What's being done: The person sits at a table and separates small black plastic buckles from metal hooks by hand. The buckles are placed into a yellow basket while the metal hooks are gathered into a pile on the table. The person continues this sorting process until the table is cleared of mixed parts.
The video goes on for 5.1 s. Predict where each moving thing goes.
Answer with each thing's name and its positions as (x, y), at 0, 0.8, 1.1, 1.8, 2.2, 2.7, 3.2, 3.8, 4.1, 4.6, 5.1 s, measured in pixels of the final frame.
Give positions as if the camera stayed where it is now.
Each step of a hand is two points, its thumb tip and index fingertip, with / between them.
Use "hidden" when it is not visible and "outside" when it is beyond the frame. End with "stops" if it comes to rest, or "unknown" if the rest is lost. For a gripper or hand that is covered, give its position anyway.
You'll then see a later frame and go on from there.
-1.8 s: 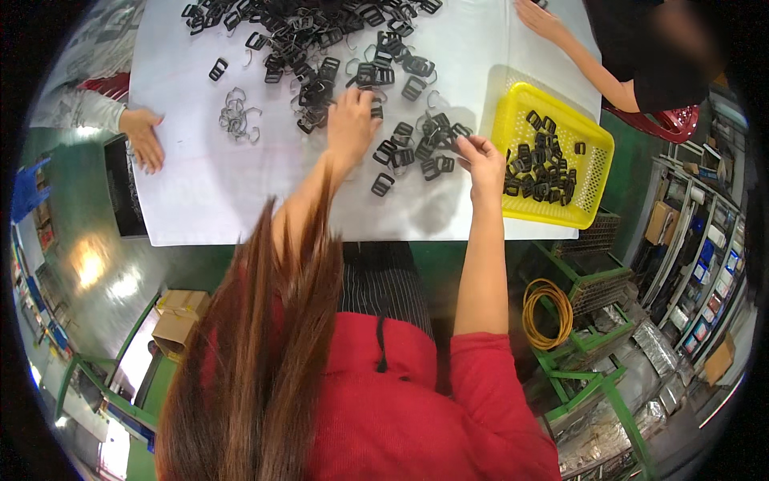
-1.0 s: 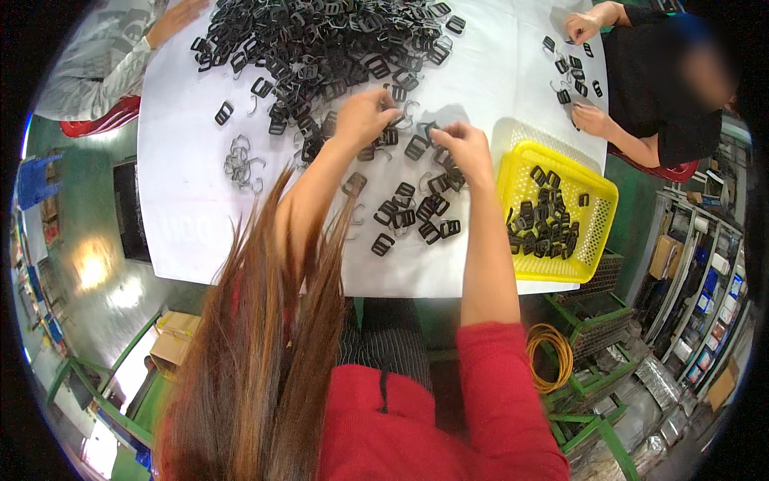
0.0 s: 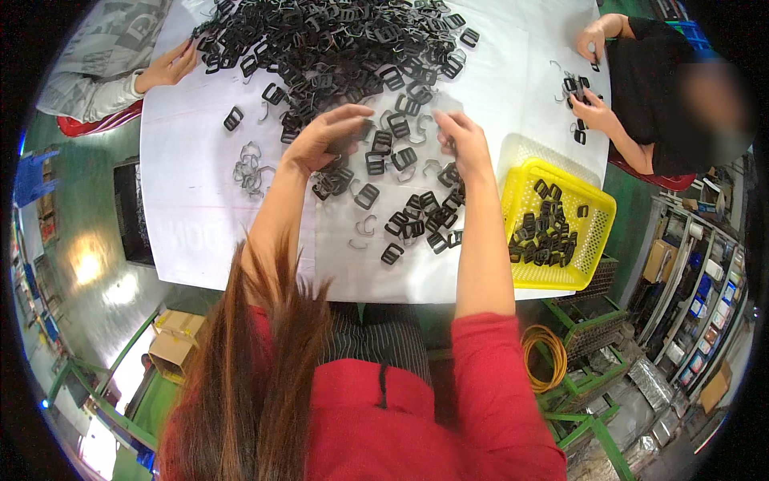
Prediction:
black plastic buckle: (367, 195) (367, 195) (367, 195) (367, 195) (367, 195) (367, 195) (367, 195) (367, 195) (366, 187) (366, 185) (488, 180)
black plastic buckle: (404, 158) (404, 158) (404, 158) (404, 158) (404, 158) (396, 158) (373, 167) (336, 191) hidden hidden hidden
black plastic buckle: hidden (451, 100) (448, 135) (464, 178) (442, 175) (442, 175) (442, 175) (438, 172) (453, 179) (477, 199) hidden
left hand: (359, 119)/(367, 117) (395, 142)/(393, 139) (401, 137)/(396, 134) (436, 174)/(436, 158) (372, 142)/(361, 143) (391, 155)/(384, 155) (368, 155)/(352, 153) (348, 170)/(354, 169) (366, 191)/(355, 179) (370, 193)/(355, 178) (496, 191)/(482, 177)
right hand: (434, 118)/(435, 119) (446, 108)/(462, 97) (446, 142)/(456, 132) (466, 182)/(472, 173) (451, 169)/(453, 163) (462, 180)/(466, 175) (477, 178)/(469, 173) (443, 180)/(448, 181) (435, 205)/(440, 182) (468, 204)/(475, 192) (466, 229)/(471, 213)

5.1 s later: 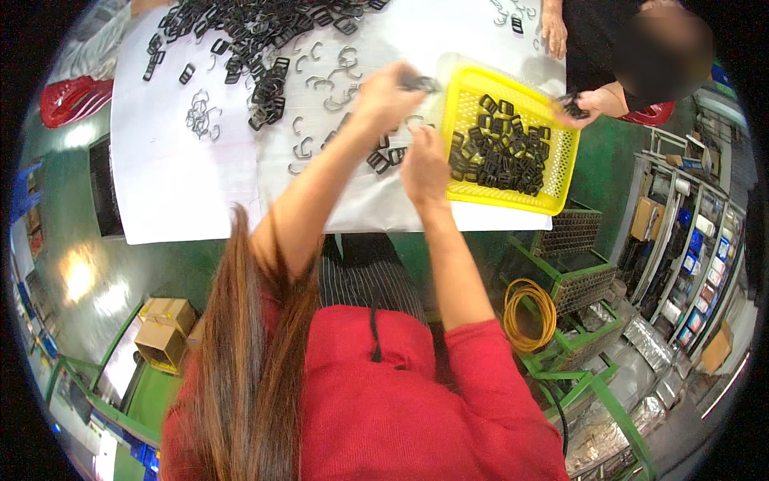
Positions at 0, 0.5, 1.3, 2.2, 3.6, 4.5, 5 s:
black plastic buckle: (332, 176) (332, 176) (332, 176) (332, 176) (332, 176) (307, 147) (275, 149)
black plastic buckle: hidden hidden hidden hidden (336, 169) (336, 169) (324, 183)
left hand: (429, 94)/(415, 85) (390, 119)/(406, 105) (361, 128)/(345, 111) (279, 90)/(285, 108) (504, 139)/(496, 113) (305, 145)/(301, 143) (266, 144)/(262, 138)
right hand: (409, 145)/(413, 129) (407, 137)/(414, 122) (379, 137)/(391, 137) (362, 142)/(377, 128) (527, 160)/(546, 147) (359, 178)/(375, 162) (335, 183)/(346, 164)

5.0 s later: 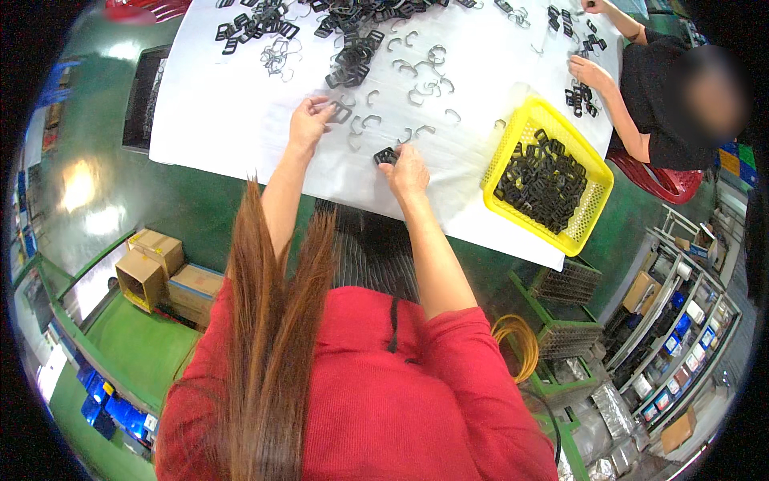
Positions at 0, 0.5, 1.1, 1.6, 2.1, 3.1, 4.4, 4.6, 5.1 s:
bunch of black plastic buckles: (352, 63) (352, 63) (381, 73) (405, 123) (405, 123) (405, 123) (416, 128) hidden hidden
left hand: (331, 106)/(328, 100) (492, 129)/(488, 105) (381, 95)/(378, 70) (370, 79)/(366, 66) (373, 82)/(368, 90) (385, 110)/(374, 95) (400, 127)/(398, 118) (394, 110)/(385, 106) (489, 149)/(488, 127)
right hand: (383, 165)/(399, 151) (553, 187)/(575, 178) (390, 79)/(385, 63) (449, 114)/(458, 104) (438, 102)/(444, 99) (425, 78)/(438, 85) (423, 136)/(442, 133) (422, 132)/(433, 132) (550, 166)/(571, 158)

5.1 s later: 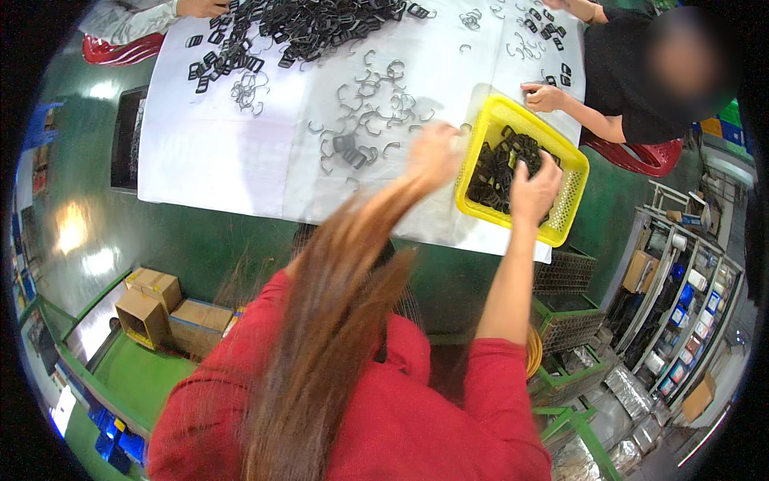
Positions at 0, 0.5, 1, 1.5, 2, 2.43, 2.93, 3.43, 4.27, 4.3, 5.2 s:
pile of metal hooks: (249, 91) (249, 91) (249, 91) (249, 91) (249, 91) (249, 91) (246, 109) (184, 133) (158, 134) (155, 135) hidden
bunch of loose metal hooks: (375, 102) (375, 102) (375, 102) (375, 102) (333, 114) (348, 139) (249, 116) (183, 135) (156, 135) (152, 136) hidden
black plastic buckle: (354, 158) (367, 154) (409, 144) hidden hidden hidden hidden hidden hidden hidden hidden
left hand: (460, 156)/(457, 134) (346, 148)/(345, 138) (379, 153)/(376, 130) (462, 146)/(473, 122) (349, 76)/(338, 54) (388, 147)/(395, 124) (295, 98)/(296, 75) (216, 129)/(213, 107) (192, 133)/(195, 112) (185, 131)/(187, 111) (156, 128)/(146, 116)
right hand: (523, 164)/(543, 153) (365, 163)/(375, 154) (413, 148)/(414, 145) (499, 204)/(509, 197) (498, 208)/(496, 201) (502, 210)/(498, 202) (507, 209)/(508, 202) (364, 173)/(371, 160) (311, 182)/(312, 175) (307, 185)/(308, 178) (299, 170)/(301, 165)

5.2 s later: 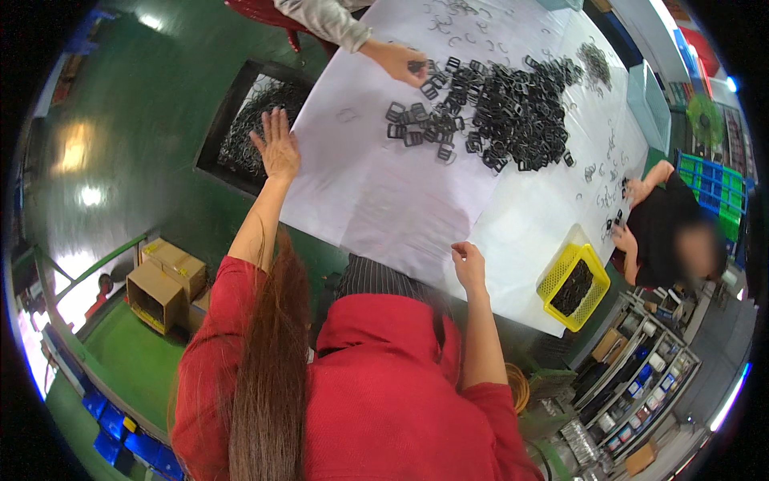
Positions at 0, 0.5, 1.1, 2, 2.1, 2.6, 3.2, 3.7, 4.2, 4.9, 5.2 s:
bunch of black plastic buckles: (418, 125) (418, 125) (515, 205) (515, 211) (515, 211) (515, 211) (515, 211) hidden hidden hidden hidden
black plastic buckle: hidden hidden hidden (533, 185) (533, 185) (551, 203) (534, 211) (586, 263) hidden hidden hidden
black plastic buckle: hidden hidden hidden (532, 235) (532, 235) (532, 235) (532, 235) (532, 235) (533, 234) (516, 224) (542, 227)
left hand: (292, 132)/(282, 111) (371, 119)/(361, 99) (506, 199)/(508, 189) (510, 187)/(504, 191) (519, 180)/(514, 181) (519, 175)/(516, 163) (518, 174)/(509, 171) (554, 218)/(547, 217) (517, 210)/(521, 202) (528, 207)/(523, 201) (487, 160)/(480, 168)
right hand: (455, 253)/(454, 247) (455, 252)/(455, 248) (492, 210)/(507, 198) (530, 214)/(528, 211) (530, 211)/(536, 209) (544, 208)/(542, 208) (518, 213)/(529, 213) (577, 264)/(576, 259) (528, 234)/(538, 231) (508, 226)/(508, 229) (537, 216)/(531, 220)

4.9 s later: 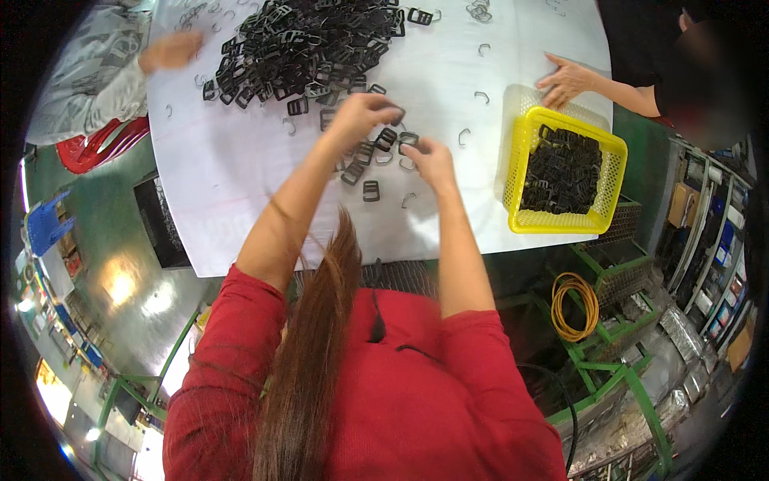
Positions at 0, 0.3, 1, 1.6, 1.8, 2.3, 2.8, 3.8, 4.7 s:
black plastic buckle: (410, 142) (424, 132) hidden hidden hidden hidden hidden hidden hidden
black plastic buckle: (371, 190) (371, 190) (371, 190) (371, 190) (371, 190) (371, 190) (371, 190) (371, 190) (349, 179)
black plastic buckle: (353, 173) (353, 173) (353, 173) (353, 173) (353, 173) (353, 173) (353, 173) (353, 173) (318, 157)
left hand: (398, 116)/(395, 111) (306, 110)/(312, 121) (308, 141)/(310, 143) (341, 171)/(330, 156) (354, 171)/(345, 166) (518, 158)/(510, 122) (350, 143)/(340, 131) (322, 150)/(333, 148) (316, 159)/(315, 164)
right hand: (403, 151)/(412, 151) (412, 121)/(411, 130) (381, 174)/(385, 162) (368, 158)/(378, 138) (380, 162)/(391, 153) (585, 179)/(606, 171) (369, 123)/(372, 107) (404, 157)/(408, 162) (350, 188)/(355, 176)

